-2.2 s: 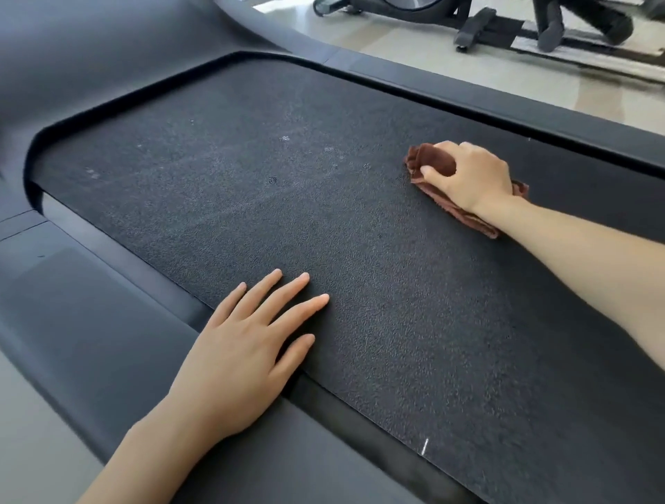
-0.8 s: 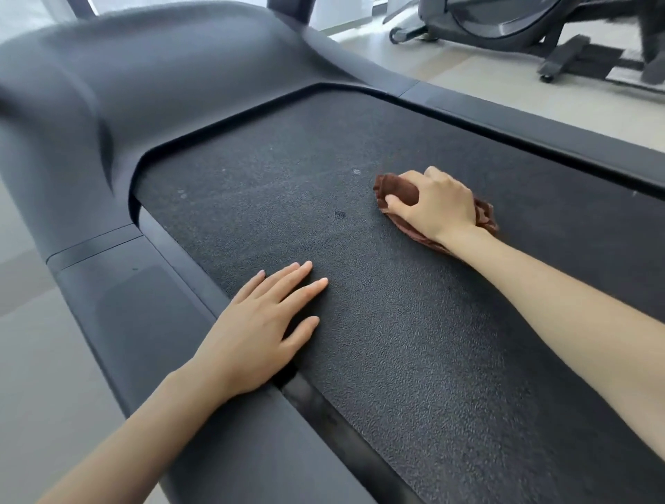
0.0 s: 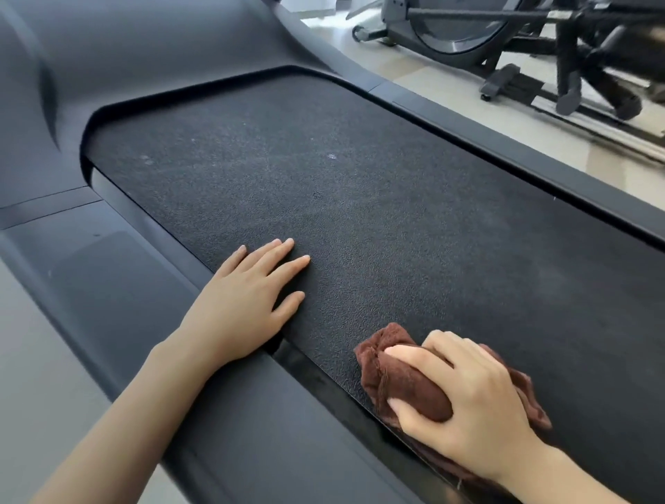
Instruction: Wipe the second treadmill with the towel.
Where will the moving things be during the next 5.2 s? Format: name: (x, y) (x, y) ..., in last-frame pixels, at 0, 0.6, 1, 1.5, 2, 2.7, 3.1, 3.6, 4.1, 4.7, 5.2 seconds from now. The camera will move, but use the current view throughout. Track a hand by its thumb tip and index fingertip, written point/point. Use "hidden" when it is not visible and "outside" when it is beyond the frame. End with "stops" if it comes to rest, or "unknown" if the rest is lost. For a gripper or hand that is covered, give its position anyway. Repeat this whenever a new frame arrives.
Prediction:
brown towel: (418, 389) (392, 331) (394, 328) (321, 271) (347, 314) (299, 289) (208, 178) (238, 196) (325, 201) (312, 148) (269, 185)
left hand: (303, 287)/(312, 246) (304, 288)/(312, 247) (289, 289)/(307, 253) (218, 273)/(226, 239) (216, 272)/(225, 239) (207, 265)/(205, 229) (155, 221)/(159, 191) (154, 226)/(160, 193) (246, 225)/(258, 198) (246, 221)/(259, 202) (208, 221)/(230, 206)
right hand: (392, 395)/(391, 357) (368, 333)/(372, 304) (371, 333)/(377, 305) (298, 276)/(311, 256) (319, 321)/(332, 293) (271, 293)/(287, 269) (186, 182)/(202, 170) (214, 203)/(223, 184) (306, 203)/(307, 187) (300, 148)/(312, 142) (253, 191)/(262, 176)

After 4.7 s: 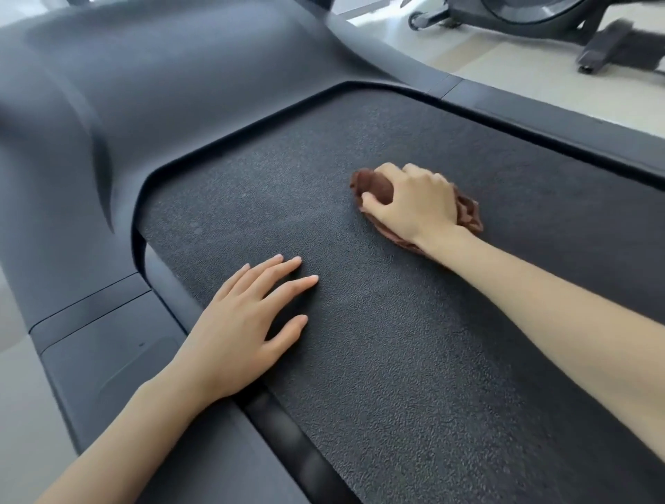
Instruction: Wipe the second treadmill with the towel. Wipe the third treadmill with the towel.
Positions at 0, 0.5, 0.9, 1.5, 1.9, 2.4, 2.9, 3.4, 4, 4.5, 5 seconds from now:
brown towel: (379, 190) (331, 252) (225, 259) (228, 149) (237, 218) (322, 131) (280, 168) (336, 228) (56, 272) outside outside
left hand: (305, 316)/(320, 277) (260, 324)/(286, 287) (158, 254)/(165, 219) (137, 250)/(151, 219) (134, 251)/(152, 225) (134, 252)/(152, 230) (107, 260)/(145, 234) (93, 265)/(113, 242) outside/(11, 352) outside outside
right hand: (365, 194)/(379, 182) (311, 263)/(321, 239) (201, 272)/(209, 247) (211, 156)/(232, 143) (215, 227)/(220, 199) (311, 132)/(337, 130) (261, 175)/(272, 156) (312, 232)/(331, 213) (28, 281)/(60, 249) outside outside

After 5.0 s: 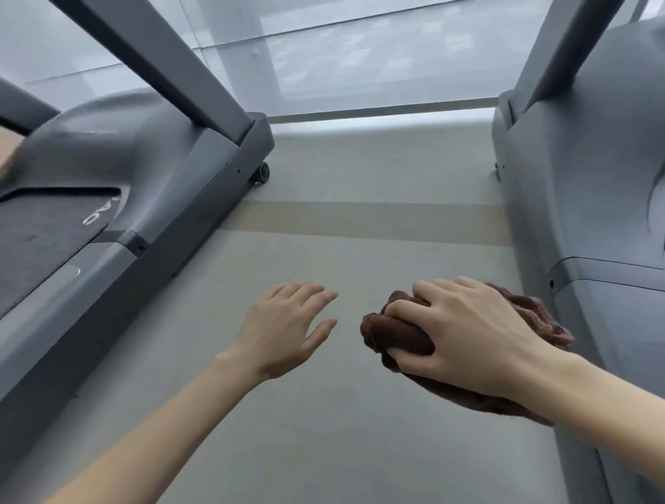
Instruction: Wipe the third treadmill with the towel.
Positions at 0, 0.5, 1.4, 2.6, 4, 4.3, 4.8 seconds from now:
brown towel: (410, 337) (236, 280) (39, 261) (27, 241) (63, 246) (49, 257) (20, 250)
left hand: (333, 317)/(334, 292) (188, 293)/(188, 264) outside outside (19, 292)/outside (24, 298)/(3, 289) outside
right hand: (388, 348)/(401, 333) (213, 291)/(235, 279) (10, 273)/(41, 259) (14, 251)/(16, 246) (63, 263)/(48, 257) (45, 274)/(33, 269) (6, 260)/(12, 245)

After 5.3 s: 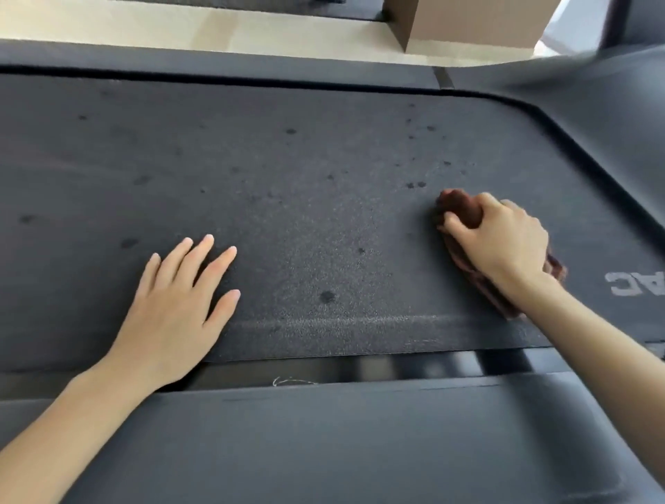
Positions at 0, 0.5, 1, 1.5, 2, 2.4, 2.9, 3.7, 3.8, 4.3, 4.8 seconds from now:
brown towel: (465, 213) (335, 275) (319, 247) (348, 212) (158, 277) (304, 299) (155, 268) (174, 258) (240, 261) (114, 188) (201, 283)
left hand: (233, 289)/(228, 252) (231, 293)/(230, 248) (232, 288)/(230, 245) (51, 295)/(51, 262) (44, 299)/(56, 252) (46, 296)/(54, 252) (49, 293)/(40, 254) (52, 294)/(29, 255) (53, 294)/(32, 257) (57, 315)/(48, 271) (47, 322)/(43, 282)
right hand: (446, 212)/(470, 212) (311, 285)/(314, 253) (299, 255)/(318, 236) (324, 216)/(340, 203) (124, 294)/(137, 258) (276, 307)/(275, 276) (127, 284)/(134, 255) (145, 280)/(144, 251) (211, 280)/(211, 253) (91, 194)/(110, 176) (175, 303)/(178, 278)

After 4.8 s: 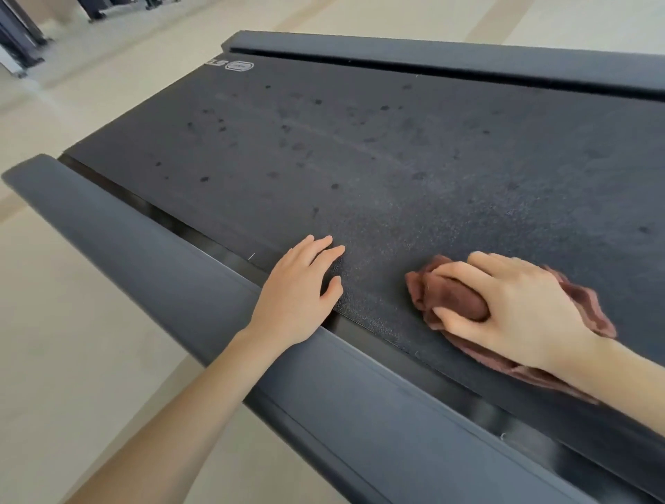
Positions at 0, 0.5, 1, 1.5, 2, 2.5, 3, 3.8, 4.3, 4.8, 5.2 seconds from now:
brown towel: (461, 299) (438, 283) (451, 314) (327, 230) (320, 225) (283, 253) (327, 170) (266, 191) (256, 172) (249, 168) (247, 157)
left hand: (337, 272)/(341, 241) (329, 272)/(337, 245) (291, 277)/(311, 249) (284, 244)/(294, 214) (233, 234)/(249, 206) (233, 231)/(247, 203) (230, 229)/(242, 199) (200, 218)/(218, 194) (199, 212)/(215, 193) (192, 212)/(208, 194) (170, 208)/(179, 190)
right hand: (437, 309)/(437, 283) (417, 292)/(427, 261) (422, 318)/(432, 289) (304, 230)/(330, 214) (298, 226)/(317, 211) (259, 260)/(296, 226) (311, 174)/(326, 159) (246, 196)/(266, 183) (238, 176)/(260, 164) (231, 172)/(250, 160) (232, 160)/(249, 148)

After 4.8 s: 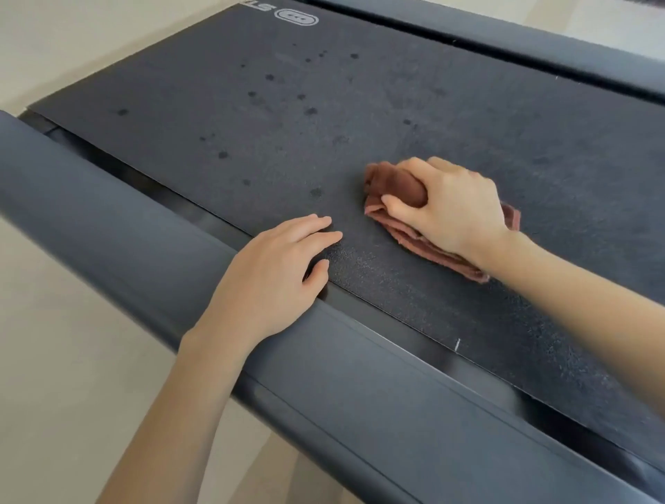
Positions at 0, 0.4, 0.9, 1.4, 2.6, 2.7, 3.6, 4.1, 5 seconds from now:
brown towel: (403, 189) (388, 168) (422, 255) (337, 184) (346, 213) (353, 228) (288, 237) (183, 112) (241, 140)
left hand: (323, 254)/(342, 225) (279, 242)/(285, 210) (282, 243)/(284, 212) (293, 252)/(288, 214) (203, 203)/(207, 173) (205, 205)/(208, 170) (197, 199)/(180, 159) (193, 194)/(166, 152) (186, 197)/(200, 164)
right hand: (382, 194)/(395, 174) (373, 173)/(382, 153) (408, 266)/(407, 244) (328, 193)/(335, 166) (336, 219)/(327, 183) (337, 239)/(336, 202) (271, 240)/(272, 213) (173, 112)/(182, 92) (226, 139)/(230, 119)

